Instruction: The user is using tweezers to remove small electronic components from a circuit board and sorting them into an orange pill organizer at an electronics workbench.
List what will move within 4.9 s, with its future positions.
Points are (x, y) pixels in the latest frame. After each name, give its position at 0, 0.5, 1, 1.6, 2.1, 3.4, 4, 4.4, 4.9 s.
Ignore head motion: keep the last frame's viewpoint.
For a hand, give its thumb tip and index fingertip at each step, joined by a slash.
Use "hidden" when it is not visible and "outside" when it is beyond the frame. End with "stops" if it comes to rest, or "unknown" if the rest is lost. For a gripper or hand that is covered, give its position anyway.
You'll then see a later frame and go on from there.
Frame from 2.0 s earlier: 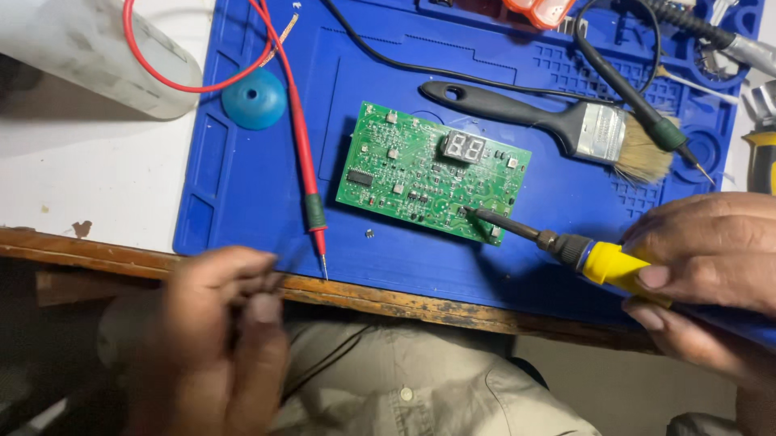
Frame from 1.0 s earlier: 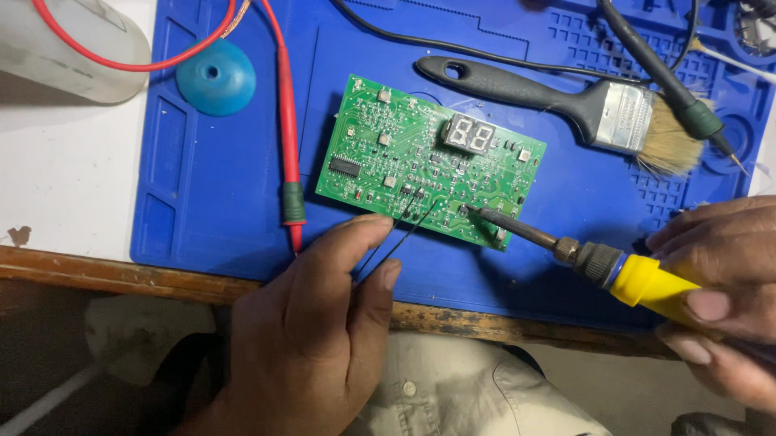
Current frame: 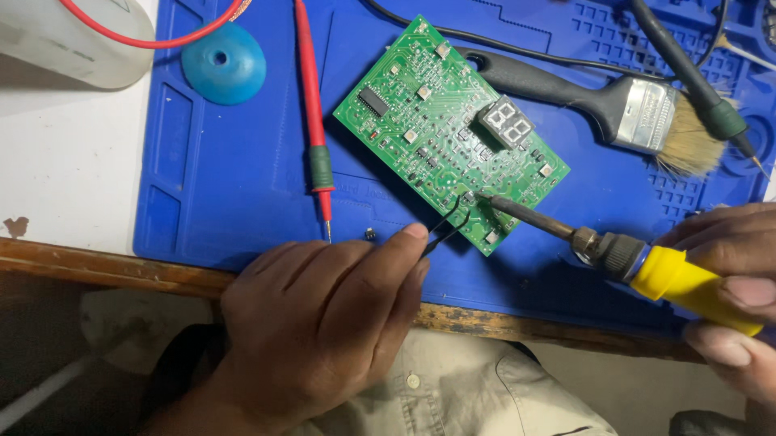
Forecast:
yellow and blue soldering iron: (658, 272) (650, 268) (650, 268) (638, 280) (642, 282) (647, 267) stops
right hand: (679, 326)/(676, 303) (687, 325)/(688, 307) (681, 312)/(691, 304) (667, 321)/(654, 295) (669, 332)/(664, 302) (686, 297)/(678, 299) (683, 309)/(675, 295) (686, 305)/(676, 297) (682, 314)/(675, 302)

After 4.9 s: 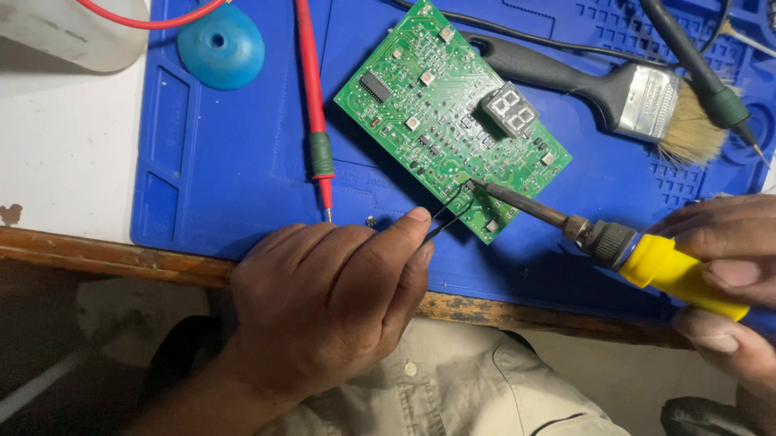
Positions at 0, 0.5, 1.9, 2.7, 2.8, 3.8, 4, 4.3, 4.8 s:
yellow and blue soldering iron: (647, 260) (639, 268) (638, 272) (638, 268) (633, 267) (644, 259) (643, 265) (648, 262) (649, 263)
right hand: (682, 302)/(675, 290) (679, 314)/(669, 307) (677, 318)/(660, 297) (665, 316)/(663, 292) (666, 307)/(664, 287) (684, 308)/(676, 297) (685, 325)/(686, 287) (699, 325)/(684, 285) (693, 324)/(691, 283)

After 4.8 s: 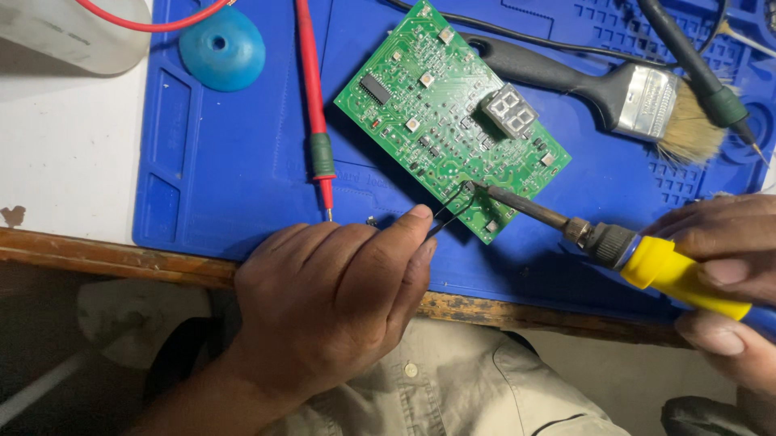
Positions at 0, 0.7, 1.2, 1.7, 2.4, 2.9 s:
black curved tweezers: (436, 222) (443, 212) (443, 213) (433, 220) (427, 193) (468, 92)
left hand: (434, 249)/(424, 224) (416, 239)/(429, 225) (418, 238)/(425, 226) (426, 244)/(420, 224) (403, 225)/(416, 182) (486, 141)/(428, 89)
right hand: (693, 323)/(690, 282) (690, 323)/(709, 273) (677, 314)/(681, 282) (688, 324)/(698, 276) (684, 322)/(700, 287) (685, 331)/(697, 285)

